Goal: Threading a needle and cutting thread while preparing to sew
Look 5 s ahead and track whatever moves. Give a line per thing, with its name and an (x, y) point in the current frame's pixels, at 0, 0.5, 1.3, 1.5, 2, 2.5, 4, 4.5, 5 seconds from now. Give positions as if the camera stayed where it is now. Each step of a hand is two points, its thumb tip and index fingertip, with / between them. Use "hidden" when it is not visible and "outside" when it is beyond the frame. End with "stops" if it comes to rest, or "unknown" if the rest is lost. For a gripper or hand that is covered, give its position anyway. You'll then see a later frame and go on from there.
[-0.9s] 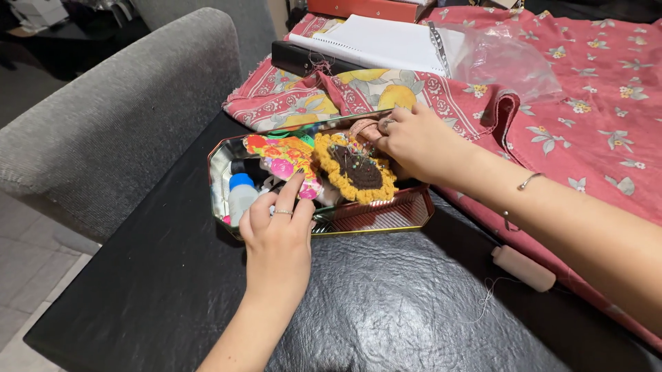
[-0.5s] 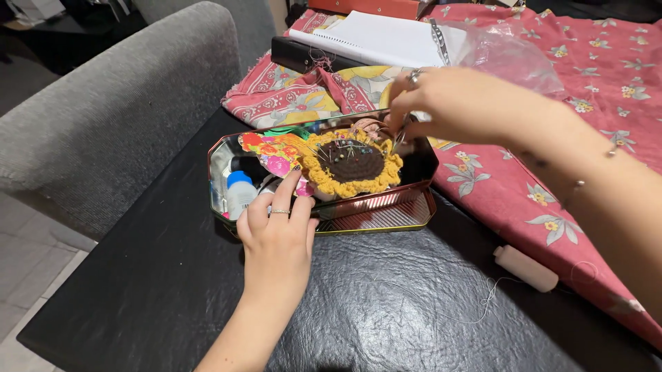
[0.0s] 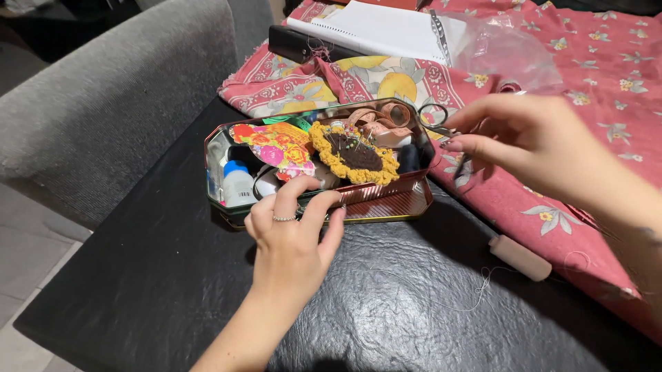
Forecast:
small metal scissors: (439, 124) (379, 90) (369, 99) (375, 100) (375, 116) (359, 98) (392, 88) (346, 155) (379, 161)
left hand: (339, 211)/(335, 200) (370, 67)/(368, 71) (352, 78)/(351, 85) (353, 85)/(350, 92) (373, 101)/(368, 103) (334, 82)/(335, 88) (412, 106)/(373, 129) (338, 128)/(328, 145) (364, 153)/(352, 167)
right hand: (455, 149)/(448, 137) (395, 114)/(396, 91) (380, 136)/(382, 101) (391, 118)/(400, 92) (426, 61)/(460, 58) (435, 118)/(430, 55) (418, 94)/(414, 83) (375, 154)/(380, 130) (408, 175)/(401, 153)

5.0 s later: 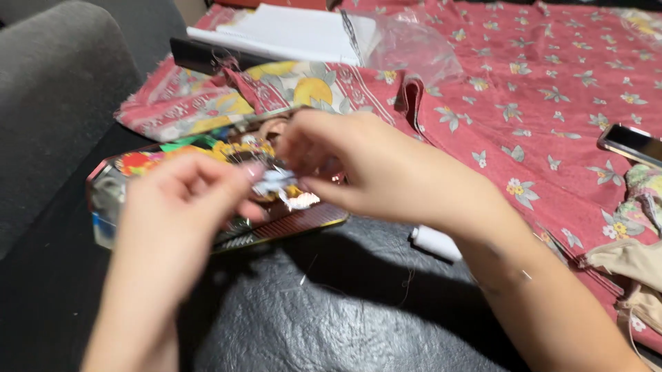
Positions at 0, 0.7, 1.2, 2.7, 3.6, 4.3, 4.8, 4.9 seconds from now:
small metal scissors: (273, 178) (392, 256) (337, 347) (368, 263) (350, 320) (352, 312) stops
sewing needle: (308, 271) (300, 291) (289, 291) (313, 277) hidden hidden hidden hidden
strand of white thread: (408, 283) (364, 304) (396, 290) (399, 257) (405, 271) stops
left hand: (261, 170)/(251, 186) (292, 306)/(283, 309) (279, 293)/(278, 301) (308, 280)/(309, 274) (322, 323)/(313, 326) (324, 334)/(306, 250) (320, 307)/(325, 314) (321, 309)/(322, 318)
right hand: (302, 188)/(288, 168) (399, 307)/(378, 253) (344, 359)/outside (348, 284)/(349, 282) (352, 369)/(360, 340) (340, 351)/(364, 325) (347, 357)/(367, 329) (349, 361)/(362, 335)

